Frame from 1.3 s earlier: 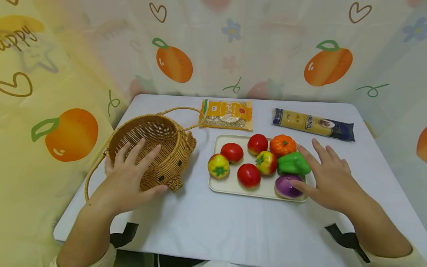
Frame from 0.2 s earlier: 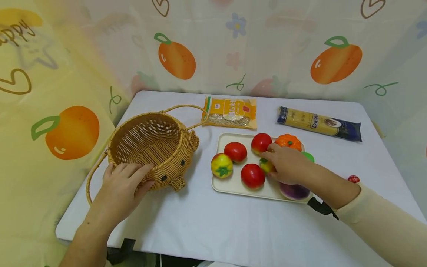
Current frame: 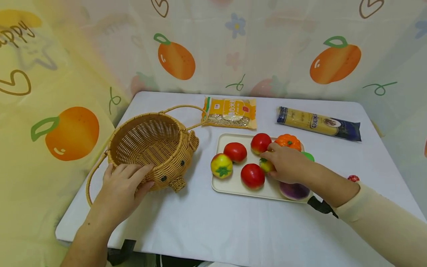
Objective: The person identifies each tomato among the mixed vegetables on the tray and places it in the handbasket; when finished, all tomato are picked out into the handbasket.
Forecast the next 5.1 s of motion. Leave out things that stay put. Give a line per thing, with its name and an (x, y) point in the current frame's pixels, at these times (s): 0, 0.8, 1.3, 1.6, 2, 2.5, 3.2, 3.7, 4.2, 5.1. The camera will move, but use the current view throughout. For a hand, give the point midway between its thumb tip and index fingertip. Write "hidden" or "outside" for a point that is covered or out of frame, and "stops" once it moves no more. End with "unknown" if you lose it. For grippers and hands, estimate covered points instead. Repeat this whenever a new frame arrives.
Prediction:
red and yellow tomato with green stem: (268, 165) (268, 160) (257, 149) (231, 140) (206, 135) (169, 134) (154, 151) (133, 169) stops
right hand: (259, 166) (259, 161) (247, 150) (223, 140) (201, 133) (170, 131) (156, 146) (156, 144) (195, 139) (209, 166)

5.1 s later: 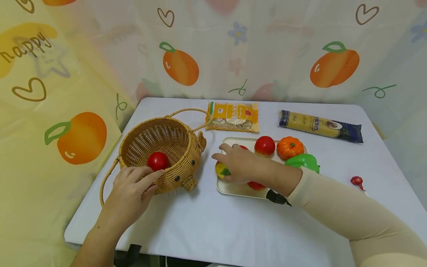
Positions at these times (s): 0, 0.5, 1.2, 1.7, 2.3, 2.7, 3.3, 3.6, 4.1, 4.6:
red and yellow tomato with green stem: (225, 170) (225, 171) (224, 172) (224, 162) (221, 146) (206, 139) (175, 134) (165, 139) (161, 149) (159, 171)
right hand: (213, 168) (215, 172) (216, 173) (218, 163) (214, 147) (202, 139) (172, 133) (164, 140) (160, 150) (164, 146)

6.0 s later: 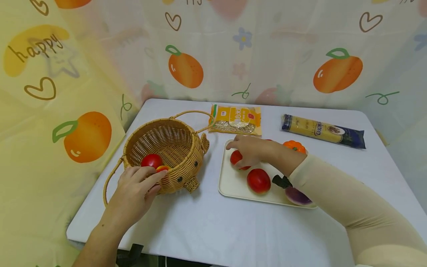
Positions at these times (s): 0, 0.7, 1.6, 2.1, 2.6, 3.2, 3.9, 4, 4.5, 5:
red tomato: (241, 159) (241, 158) (238, 144) (230, 136) (203, 126) (169, 139) (180, 148) stops
right hand: (226, 157) (231, 160) (229, 147) (220, 138) (193, 126) (160, 141) (162, 152) (163, 151) (195, 140) (234, 140)

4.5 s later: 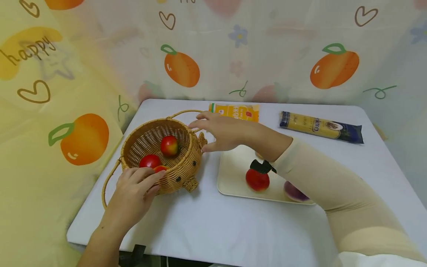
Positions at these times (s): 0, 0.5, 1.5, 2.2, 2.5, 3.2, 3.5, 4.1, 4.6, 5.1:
red tomato with yellow patch: (263, 147) (263, 147) (265, 149) (258, 143) (252, 139) (217, 127) (196, 126) (170, 142) (173, 151) (176, 161)
right hand: (192, 139) (232, 139) (255, 153) (247, 146) (242, 141) (208, 129) (187, 127) (161, 145) (163, 154) (174, 147)

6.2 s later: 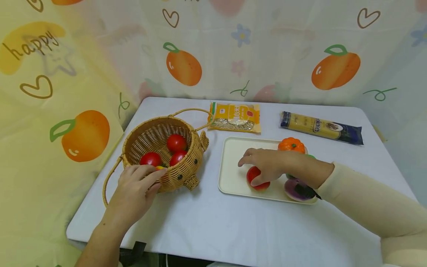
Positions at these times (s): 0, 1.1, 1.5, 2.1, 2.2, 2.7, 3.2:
red tomato: (258, 178) (256, 172) (250, 160) (219, 138) (214, 135) (180, 131) (174, 147)
right hand: (241, 174) (246, 173) (239, 162) (209, 140) (203, 137) (169, 132) (163, 149)

